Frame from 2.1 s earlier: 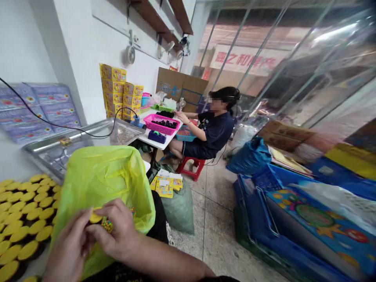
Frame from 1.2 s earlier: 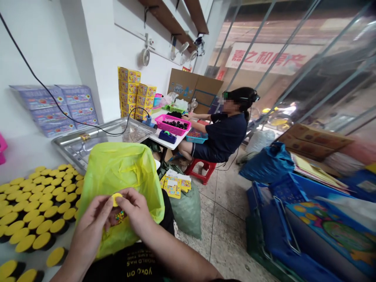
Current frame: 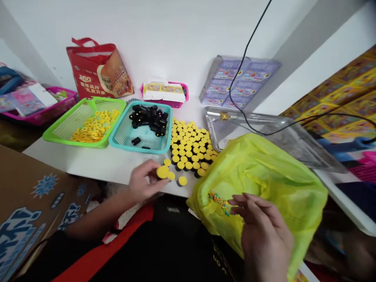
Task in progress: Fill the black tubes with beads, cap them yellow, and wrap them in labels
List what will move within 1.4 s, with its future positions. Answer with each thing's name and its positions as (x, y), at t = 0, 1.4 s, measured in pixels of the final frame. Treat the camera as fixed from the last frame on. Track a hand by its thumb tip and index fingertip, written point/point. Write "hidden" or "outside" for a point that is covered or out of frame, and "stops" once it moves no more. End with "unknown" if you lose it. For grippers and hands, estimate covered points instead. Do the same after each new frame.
black tube with yellow cap: (162, 173) (141, 165)
left hand: (169, 181)/(164, 174) (148, 172)/(144, 158)

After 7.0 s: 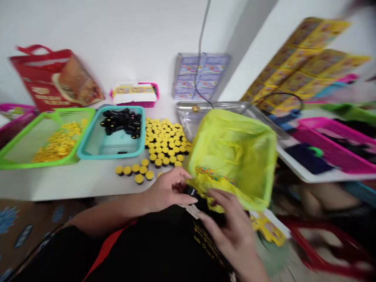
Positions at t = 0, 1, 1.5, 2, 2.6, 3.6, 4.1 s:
bead basket with yellow-green liner: (233, 161) (234, 153) (236, 154) (246, 150) (277, 152) (226, 150) (233, 156)
black tube: (190, 190) (235, 185) (252, 184) (267, 183) (316, 194) (252, 174) (236, 169)
left hand: (194, 196)/(188, 176) (204, 189)/(201, 193) (207, 192)/(201, 196) (206, 189)/(204, 196) (218, 197)/(215, 204) (215, 192)/(209, 193) (220, 196)/(221, 188)
right hand: (209, 210)/(213, 195) (225, 179)/(229, 181) (245, 177)/(251, 178) (261, 179)/(272, 183) (304, 190)/(330, 194) (202, 171)/(207, 172) (234, 162)/(234, 167)

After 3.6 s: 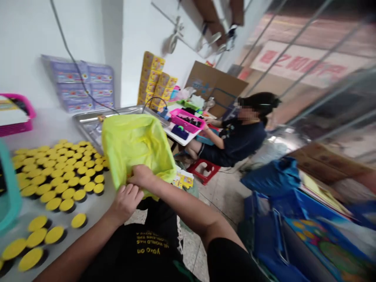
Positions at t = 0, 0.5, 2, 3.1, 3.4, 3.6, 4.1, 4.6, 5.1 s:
black tube: (154, 163) (147, 164) (69, 246) (94, 224) (94, 218) (112, 209) (121, 212) (117, 209) (121, 207)
yellow cap: hidden hidden hidden hidden hidden (79, 209) (117, 207) (112, 204) (113, 206)
left hand: (141, 192)/(140, 196) (145, 194)/(142, 187) (70, 269)/(72, 247) unknown
right hand: (129, 180)/(133, 177) (143, 160)/(146, 163) (76, 250)/(60, 242) (74, 253)/(79, 225) (80, 238)/(89, 210) (98, 223)/(106, 207) (110, 218)/(117, 201) (105, 217)/(112, 203) (117, 209)/(120, 210)

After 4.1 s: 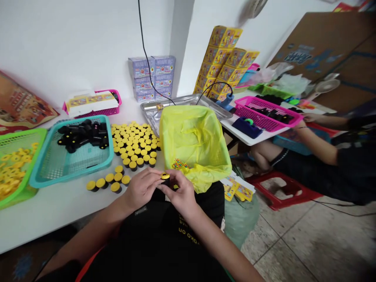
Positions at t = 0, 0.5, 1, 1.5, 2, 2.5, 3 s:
left hand: (160, 181)/(165, 181) (165, 181)/(163, 170) (165, 182)/(163, 173) (170, 186)/(168, 175) (167, 184)/(167, 175) (165, 185)/(162, 176) (162, 185)/(157, 173)
right hand: (159, 184)/(165, 173) (155, 182)/(161, 174) (166, 177)/(167, 181) (169, 178)/(167, 182) (169, 177)/(166, 180) (166, 175)/(169, 172) (164, 174)/(163, 174)

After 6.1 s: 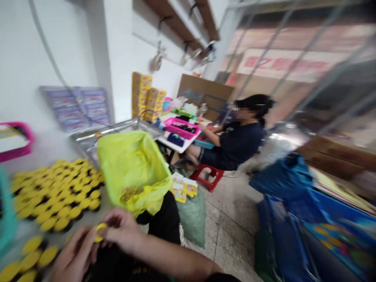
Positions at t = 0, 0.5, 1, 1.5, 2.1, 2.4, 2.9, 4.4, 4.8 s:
black tube: (102, 235) (100, 254) (97, 230) (91, 234) (88, 237) (88, 236) (81, 239) stops
yellow cap: (101, 230) (100, 247) (94, 230) (90, 232) (87, 234) (88, 234) (81, 238) stops
right hand: (97, 235)/(107, 223) (98, 248)/(105, 243) (93, 237)/(98, 225) (79, 245)/(80, 230) (78, 250)/(79, 228) (81, 250)/(81, 226) (90, 242)/(90, 219) (105, 248)/(97, 248) (90, 226)/(88, 218)

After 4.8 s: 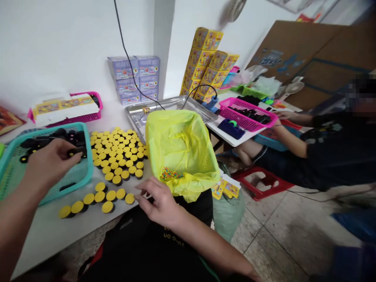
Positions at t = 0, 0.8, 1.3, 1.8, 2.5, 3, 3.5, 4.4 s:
black tube: (75, 152) (172, 171) (173, 167) (147, 190) (120, 208) (122, 209) (135, 203) (152, 199)
left hand: (89, 156)/(82, 153) (164, 189)/(163, 188) (163, 194)/(161, 190) (151, 195)/(149, 187) outside unknown
right hand: (137, 196)/(135, 188) (171, 173)/(172, 168) (174, 167)/(173, 164) (146, 193)/(147, 185) (114, 215)/(119, 207) (108, 223)/(118, 209) (126, 212)/(131, 199) (143, 204)/(146, 190)

